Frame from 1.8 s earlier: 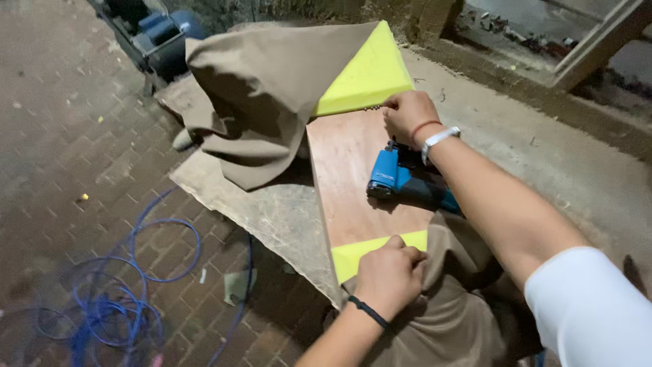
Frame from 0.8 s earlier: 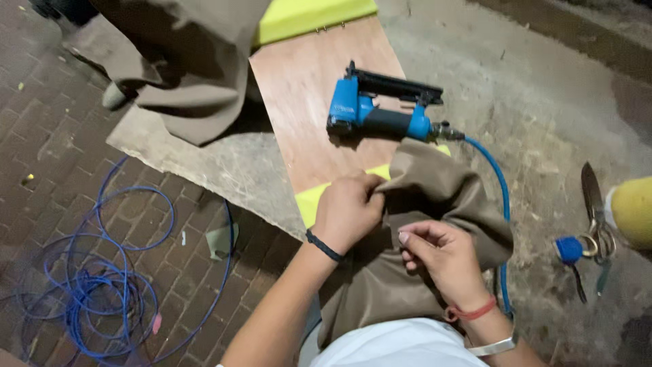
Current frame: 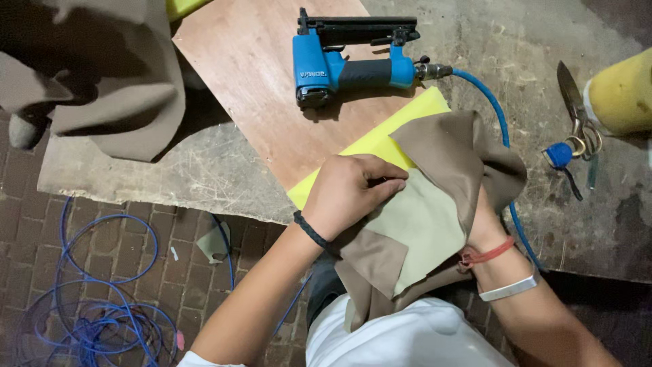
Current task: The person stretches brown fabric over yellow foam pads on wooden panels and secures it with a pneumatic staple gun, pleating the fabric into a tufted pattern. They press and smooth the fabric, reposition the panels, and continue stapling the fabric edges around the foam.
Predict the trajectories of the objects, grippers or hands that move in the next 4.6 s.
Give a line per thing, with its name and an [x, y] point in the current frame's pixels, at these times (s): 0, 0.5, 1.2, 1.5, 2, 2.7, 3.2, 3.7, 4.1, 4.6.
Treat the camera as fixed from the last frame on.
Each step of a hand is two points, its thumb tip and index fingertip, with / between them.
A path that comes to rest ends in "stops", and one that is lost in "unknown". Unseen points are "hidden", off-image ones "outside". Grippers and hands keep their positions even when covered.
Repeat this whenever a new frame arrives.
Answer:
blue pneumatic staple gun: [351, 63] [351, 63] [351, 63] [351, 63] [348, 60] [466, 159] [455, 193] [441, 183] [436, 176] [451, 190]
brown tufted fabric with pale backing: [428, 209] [435, 207] [435, 240] [431, 243] [421, 248] [418, 241] [425, 238] [426, 233] [419, 222] [414, 217]
left hand: [399, 185]/[401, 173] [408, 183]/[412, 168] [387, 196]/[392, 184] [383, 190]/[387, 177] [384, 184]/[385, 170] [386, 179]/[390, 170] [385, 178]/[390, 172] [387, 174]/[386, 166] [368, 223]/[387, 198] [364, 217]/[384, 190]
right hand: [445, 167]/[424, 159] [446, 166]/[412, 160] [372, 211]/[412, 156] [394, 208]/[401, 196] [372, 126]/[378, 73] [448, 225]/[468, 216] [456, 258]/[482, 268] [442, 243]/[462, 243] [439, 236]/[457, 237] [454, 249]/[470, 252]

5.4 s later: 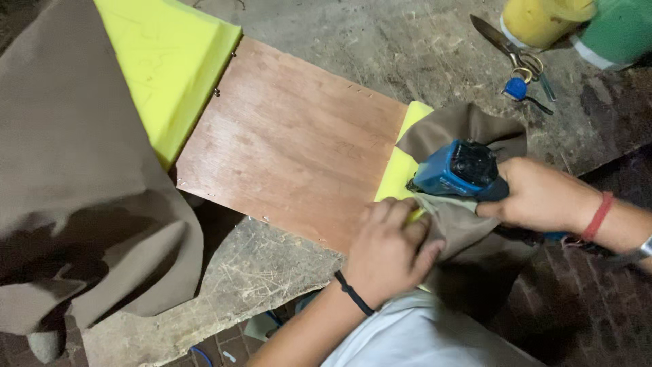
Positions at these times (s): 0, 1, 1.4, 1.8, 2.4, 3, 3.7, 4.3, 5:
blue pneumatic staple gun: [461, 171] [458, 172] [458, 174] [545, 92] [486, 107] stops
brown tufted fabric with pale backing: [474, 219] [474, 228] [470, 232] [481, 208] [479, 164] [405, 195] [390, 250] [379, 224] [365, 214]
left hand: [434, 246]/[424, 220] [437, 263]/[440, 254] [437, 263]/[441, 255] [436, 267]/[442, 255] [455, 211]/[422, 176] [305, 193]/[298, 199] [290, 232]/[245, 223] [317, 176]/[299, 189] [295, 177]/[274, 186]
right hand: [477, 213]/[487, 200] [474, 209]/[491, 206] [474, 212]/[488, 203] [528, 137]/[536, 131] [427, 65]/[414, 45] [364, 125]/[359, 116] [354, 161]/[356, 144] [338, 86]/[338, 76] [192, 58]/[195, 58]

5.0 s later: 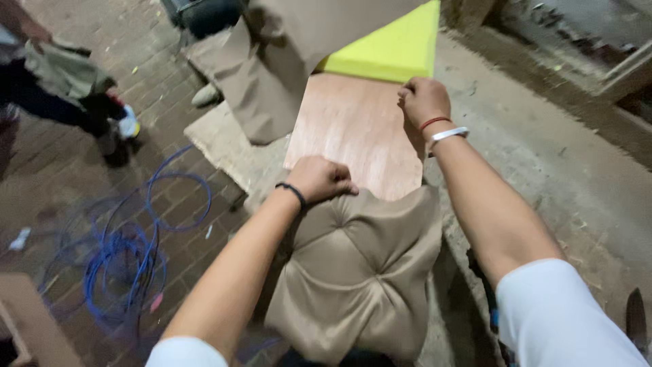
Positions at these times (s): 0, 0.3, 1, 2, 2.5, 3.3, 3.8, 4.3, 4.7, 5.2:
brown tufted fabric with pale backing: [357, 265] [350, 272] [321, 231] [316, 218] [316, 220] [322, 228] [336, 237] [349, 264] [343, 268] [349, 259]
left hand: [356, 191]/[344, 182] [339, 162]/[335, 141] [322, 320]/[327, 301] [312, 282]/[306, 275] [322, 274]/[317, 263] [324, 292]/[319, 289] [328, 314]/[326, 304] [324, 331]/[334, 329] [316, 340]/[345, 341] [328, 329]/[332, 335]
right hand: [396, 85]/[398, 87] [344, 239]/[339, 237] [325, 271]/[319, 268] [333, 211]/[323, 210] [326, 207]/[323, 214] [421, 225]/[419, 226] [346, 320]/[335, 310] [339, 335]/[338, 337] [343, 333]/[339, 335] [337, 340]/[339, 343]

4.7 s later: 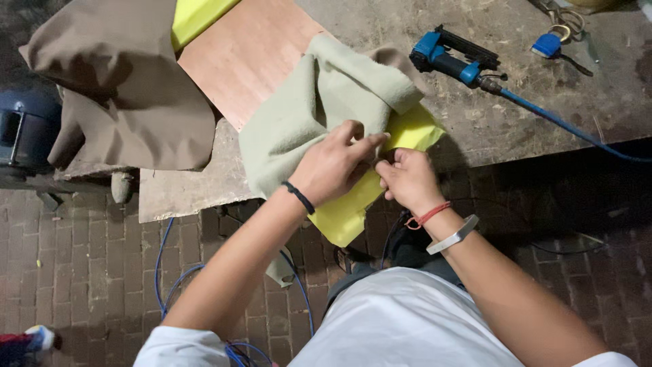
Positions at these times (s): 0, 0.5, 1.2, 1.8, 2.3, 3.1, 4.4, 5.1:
blue pneumatic staple gun: [450, 57] [450, 57] [450, 57] [445, 31] [422, 37] [429, 162] [427, 163] [433, 169]
brown tufted fabric with pale backing: [326, 107] [324, 106] [326, 105] [316, 99] [303, 97] [324, 103] [332, 102] [337, 104]
left hand: [364, 169]/[378, 144] [365, 162]/[370, 159] [372, 173]/[376, 162] [359, 163]/[365, 157] [361, 155]/[361, 146] [376, 153]/[383, 150] [385, 156]/[390, 154] [387, 158]/[393, 153]
right hand: [377, 163]/[377, 168] [378, 166]/[381, 169] [377, 164]/[381, 168] [431, 66]/[440, 37] [419, 58]/[443, 9] [445, 192]/[459, 194] [439, 190]/[435, 185] [435, 185]/[429, 186]

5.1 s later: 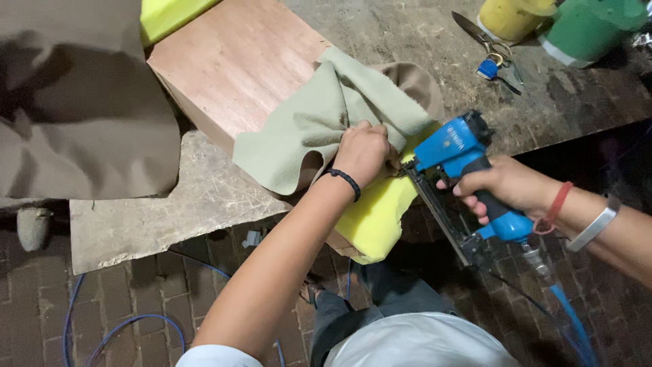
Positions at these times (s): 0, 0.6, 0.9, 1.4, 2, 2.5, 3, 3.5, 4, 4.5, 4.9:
blue pneumatic staple gun: [467, 173] [442, 155] [446, 150] [459, 164] [436, 152] [467, 152] [433, 89] [437, 78] stops
brown tufted fabric with pale backing: [336, 117] [331, 116] [326, 110] [334, 112] [328, 111] [332, 111] [335, 106] [346, 148] [344, 137] [333, 153] [325, 147]
left hand: [390, 168]/[396, 163] [387, 170]/[386, 158] [388, 169]/[388, 157] [387, 167]/[392, 160] [387, 165]/[384, 153] [388, 163]/[389, 153] [334, 107]/[348, 59] [434, 194]/[425, 205] [343, 198]/[311, 215] [282, 268]/[283, 267] [299, 256]/[288, 262]
right hand: [453, 189]/[443, 190] [446, 178]/[460, 183] [446, 174]/[454, 181] [453, 187]/[445, 189] [443, 180]/[462, 185] [464, 177]/[479, 181] [427, 105]/[424, 86] [384, 86]/[366, 93] [392, 133]/[358, 93] [398, 93]/[404, 82] [400, 115]/[398, 96]

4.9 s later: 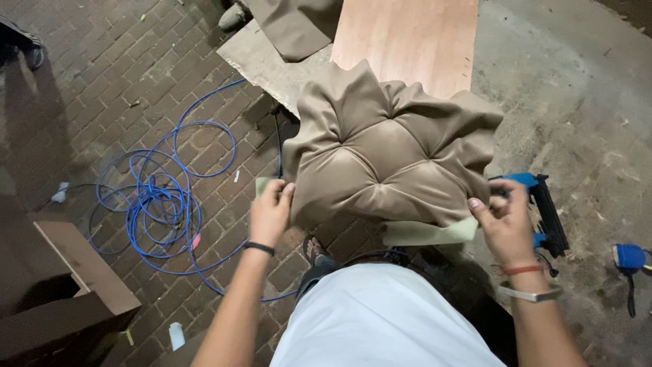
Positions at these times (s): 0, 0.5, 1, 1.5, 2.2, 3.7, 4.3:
brown tufted fabric with pale backing: [387, 153] [392, 151] [390, 167] [394, 168] [394, 169] [372, 138] [373, 154]
left hand: [289, 187]/[282, 184] [351, 154]/[355, 149] [354, 181]/[357, 172] [356, 185]/[360, 175] [355, 177]/[360, 175] [393, 166]/[389, 163] [310, 60]/[303, 67]
right hand: [474, 203]/[491, 188] [374, 179]/[382, 162] [369, 188]/[389, 183] [368, 190]/[389, 188] [372, 194]/[388, 182] [416, 160]/[406, 147] [368, 87]/[375, 81]

